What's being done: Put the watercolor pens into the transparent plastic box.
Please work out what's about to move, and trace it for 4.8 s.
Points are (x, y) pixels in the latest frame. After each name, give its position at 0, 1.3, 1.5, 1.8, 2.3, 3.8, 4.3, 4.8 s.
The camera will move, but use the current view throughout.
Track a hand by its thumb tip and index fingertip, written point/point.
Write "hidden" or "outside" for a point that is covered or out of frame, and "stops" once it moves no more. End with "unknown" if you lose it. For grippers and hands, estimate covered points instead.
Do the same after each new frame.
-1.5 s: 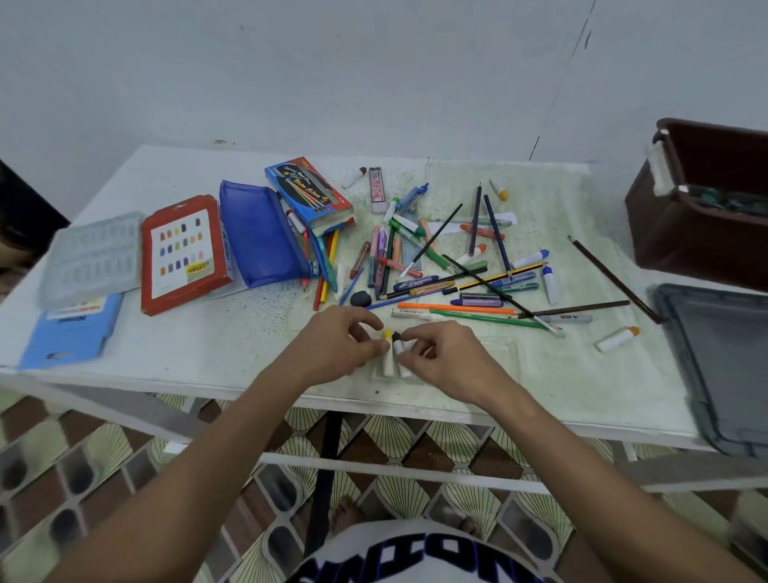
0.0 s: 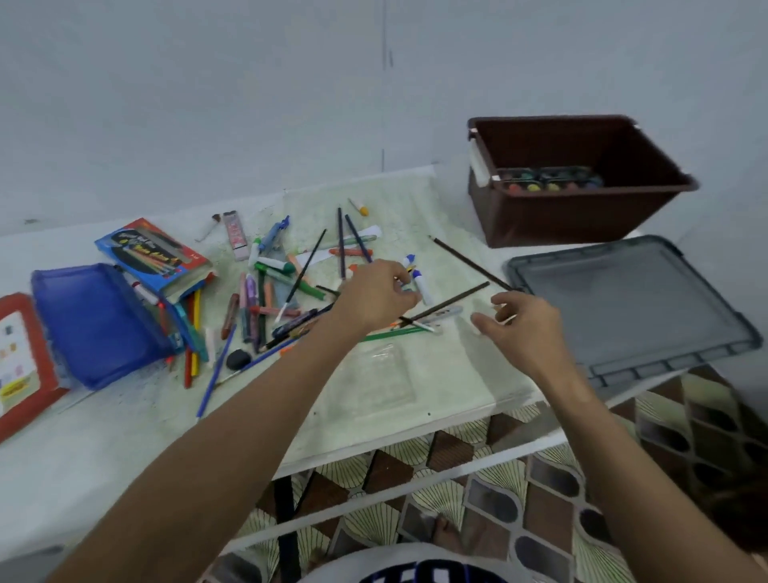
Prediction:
white paint tube with dark blue cap: (421, 287) (285, 400) (294, 398) (299, 393) (303, 395) stops
white paint tube with ochre cap: (498, 322) (315, 391) stops
white paint tube with white cap: hidden hidden hidden hidden hidden hidden (223, 339) (277, 338)
white paint tube with orange cap: (340, 280) (340, 280) (340, 280) (340, 280) (340, 280) (339, 276) (330, 279) (333, 326)
left hand: (418, 293)/(409, 286) (278, 395)/(280, 394) (288, 391)/(293, 395) (299, 389)/(298, 388) (307, 400)/(301, 387) (225, 332)/(205, 346) (226, 322)/(224, 325) (273, 341)/(273, 334)
right hand: (474, 311)/(490, 298) (315, 400)/(308, 378) (311, 394)/(310, 378) (304, 394)/(307, 375) (311, 406)/(305, 377) (347, 277)/(350, 273) (343, 283)/(345, 278) (324, 322)/(319, 314)

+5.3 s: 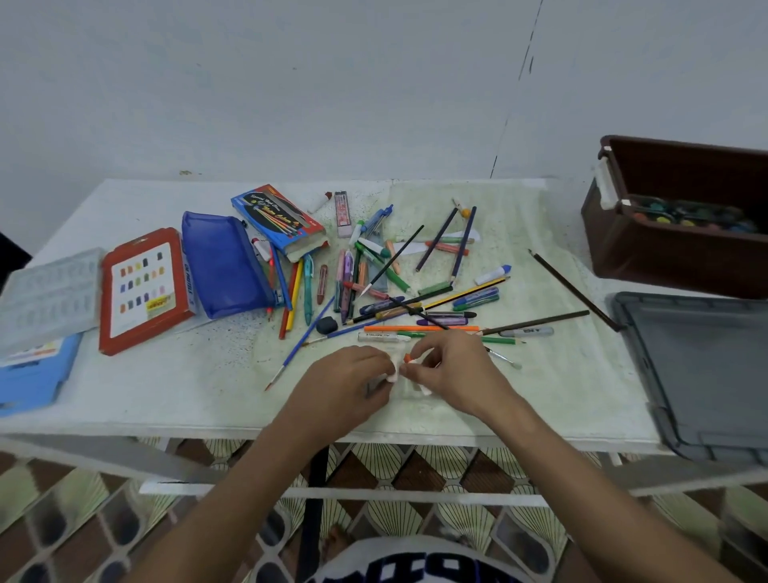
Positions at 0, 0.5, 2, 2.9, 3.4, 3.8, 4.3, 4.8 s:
white paint tube with red cap: (260, 249) (260, 249) (259, 248) (318, 275) (358, 293) (412, 362) (416, 368) (416, 370)
white paint tube with dark green cap: (373, 246) (373, 246) (370, 244) (369, 238) (407, 297) (439, 370) (427, 369) (426, 371)
left hand: (389, 387)/(395, 374) (398, 388)/(399, 368) (257, 243)/(247, 246) (263, 242)/(259, 250) (359, 303)/(356, 295) (418, 362)/(412, 354) (418, 355)/(414, 353) (423, 381)/(422, 349)
right hand: (400, 365)/(407, 361) (412, 365)/(404, 351) (380, 248)/(384, 237) (377, 238)/(376, 234) (402, 287)/(396, 274) (423, 359)/(436, 356) (430, 357)/(430, 345) (430, 374)/(426, 350)

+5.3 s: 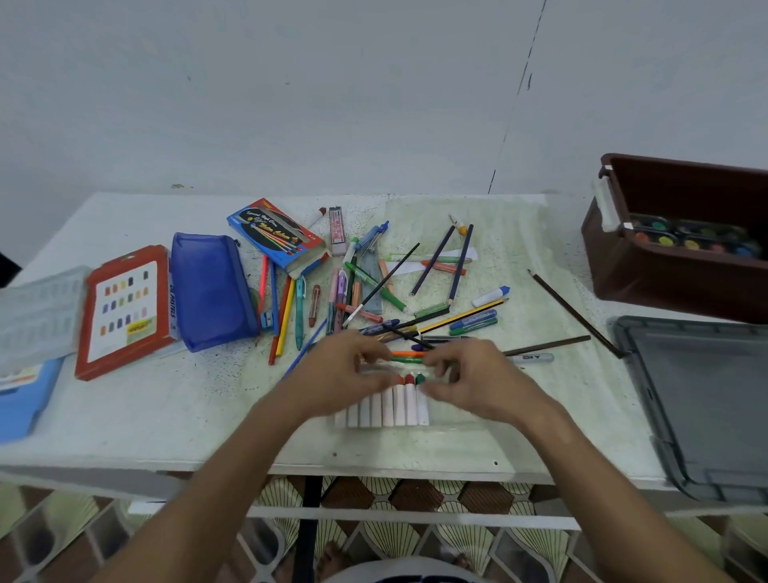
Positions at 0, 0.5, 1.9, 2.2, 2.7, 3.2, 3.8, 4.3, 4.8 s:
white paint tube with brown cap: (314, 218) (311, 214) (312, 224) (357, 320) (420, 400) (431, 404) stops
white paint tube with light green cap: (350, 249) hidden (343, 240) (399, 309) (455, 395) (448, 395) stops
left hand: (400, 374)/(398, 358) (307, 213)/(297, 198) (304, 227)/(304, 224) (350, 330)/(353, 322) (424, 414)/(427, 391) (446, 414)/(444, 385) (438, 405)/(434, 373) (437, 376)/(434, 358) (437, 231)/(441, 220)
right hand: (417, 384)/(417, 365) (329, 248)/(346, 239) (349, 246)/(353, 245) (411, 322)/(407, 315) (453, 403)/(455, 396) (446, 400)/(446, 392) (443, 401)/(442, 384) (454, 385)/(454, 369) (489, 299)/(490, 278)

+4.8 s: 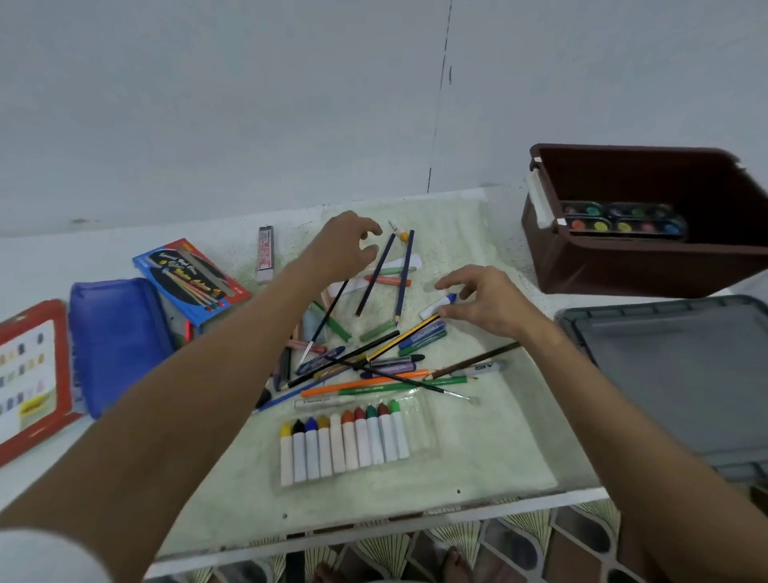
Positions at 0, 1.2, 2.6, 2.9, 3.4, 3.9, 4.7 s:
white paint tube with light green cap: (400, 430) (400, 430) (400, 430) (400, 430) (400, 430) (400, 430) (418, 398)
white paint tube with amber cap: (398, 231) (343, 286) (412, 430) (412, 427) (407, 428) (407, 428) hidden
white paint tube with blue cap: (438, 307) (431, 323) (421, 416) (420, 413) hidden hidden hidden
blue and red watercolor box: (191, 282) (191, 282) (191, 282) (191, 282) (191, 282) (191, 282) (258, 330)
left hand: (375, 244)/(378, 231) (344, 293)/(336, 288) (416, 431)/(412, 405) (412, 432)/(404, 400) (229, 349)/(221, 318) (213, 339)/(210, 344) (229, 385)/(281, 303)
right hand: (436, 311)/(435, 288) (429, 325)/(421, 311) (424, 429)/(415, 401) (418, 425)/(410, 395) (375, 496)/(362, 400) (368, 477)/(357, 385) (354, 479)/(357, 399)

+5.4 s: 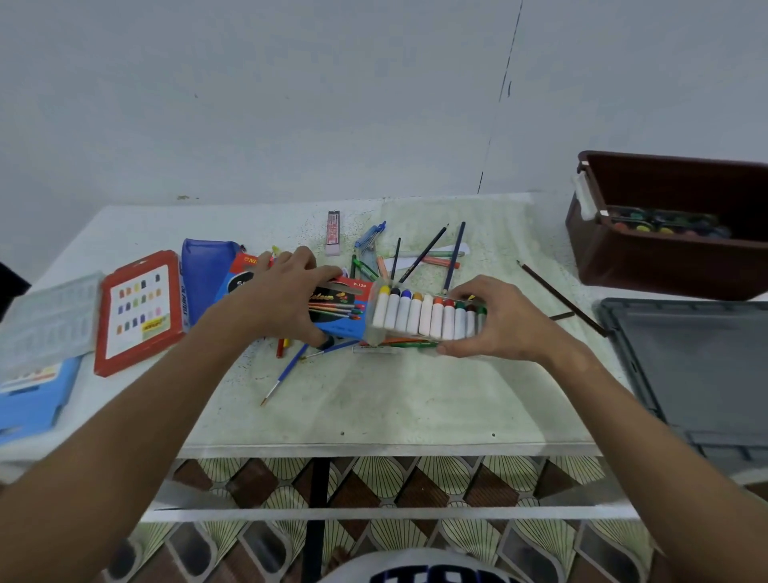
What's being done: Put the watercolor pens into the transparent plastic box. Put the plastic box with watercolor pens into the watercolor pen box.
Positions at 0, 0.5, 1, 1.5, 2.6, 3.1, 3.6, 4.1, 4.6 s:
white paint tube with dark blue cap: (403, 311) (402, 316) (390, 324) hidden hidden hidden hidden hidden hidden
white paint tube with ochre cap: (414, 314) (413, 317) (401, 324) hidden hidden hidden hidden hidden hidden
white paint tube with white cap: (426, 315) (425, 318) (412, 326) hidden hidden hidden hidden hidden hidden
white paint tube with orange cap: (437, 317) (436, 318) (424, 325) (411, 331) hidden hidden hidden hidden hidden
white paint tube with red cap: (448, 320) (447, 319) (434, 326) (421, 328) hidden hidden hidden hidden hidden
white paint tube with dark green cap: (460, 321) (459, 320) (446, 326) (430, 326) hidden hidden hidden hidden hidden
white paint tube with brown cap: (470, 322) (470, 320) (457, 326) (440, 324) hidden hidden hidden hidden hidden
white paint tube with light green cap: (481, 321) (480, 319) (466, 324) (450, 323) hidden hidden hidden hidden hidden
transparent plastic tray: (439, 320) (440, 322) (428, 329) (423, 334) hidden hidden hidden hidden hidden
blue and red watercolor box: (298, 297) (301, 308) (311, 320) (331, 335) (342, 305) (339, 289) (334, 304) (343, 306) (330, 307)
left hand: (333, 337)/(342, 268) (340, 343)/(339, 271) (353, 355)/(352, 285) (377, 366)/(371, 303) (387, 333)/(374, 262) (279, 269)/(285, 279) (274, 283)/(288, 289) (282, 283)/(294, 285) (270, 279)/(279, 277)
right hand: (436, 349)/(446, 295) (436, 348)/(444, 296) (426, 354)/(428, 307) (412, 344)/(413, 296) (405, 284)/(381, 295) (403, 275)/(392, 274) (413, 286)/(402, 279) (423, 286)/(414, 283) (412, 287)/(402, 287)

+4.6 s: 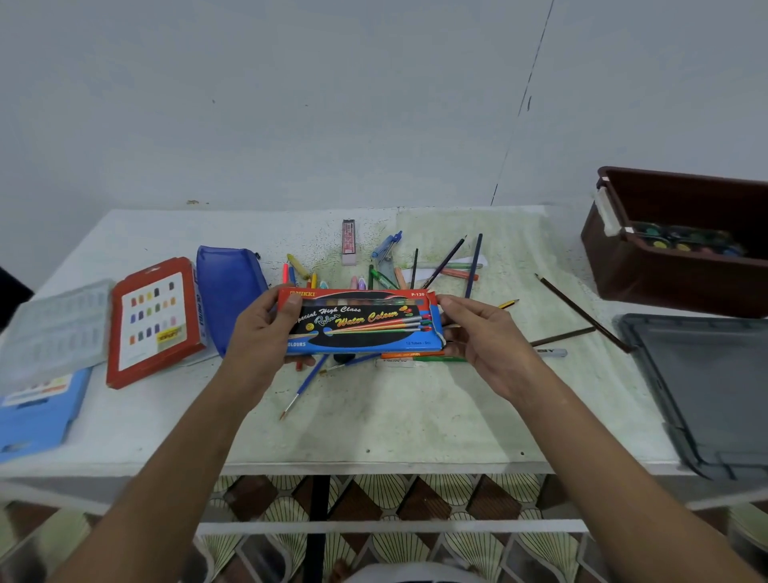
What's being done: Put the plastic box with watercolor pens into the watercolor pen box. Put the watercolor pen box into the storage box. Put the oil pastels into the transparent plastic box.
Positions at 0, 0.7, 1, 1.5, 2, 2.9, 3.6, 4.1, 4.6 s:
blue and red watercolor box: (359, 321) (366, 326) (381, 319) (629, 216) (754, 202) (701, 262) (683, 263) (694, 258) hidden
left hand: (297, 292)/(306, 290) (302, 301)/(312, 298) (319, 289)/(327, 289) (552, 189)/(543, 184) (700, 168)/(674, 175) (648, 256)/(630, 244) (637, 251)/(629, 244) (658, 219)/(648, 210) (379, 272)/(371, 262)
right hand: (440, 302)/(429, 301) (449, 313)/(441, 307) (468, 312)/(458, 306) (719, 212)/(714, 205) outside (745, 277)/(730, 274) (732, 279)/(710, 268) (715, 229)/(711, 224) (415, 260)/(409, 255)

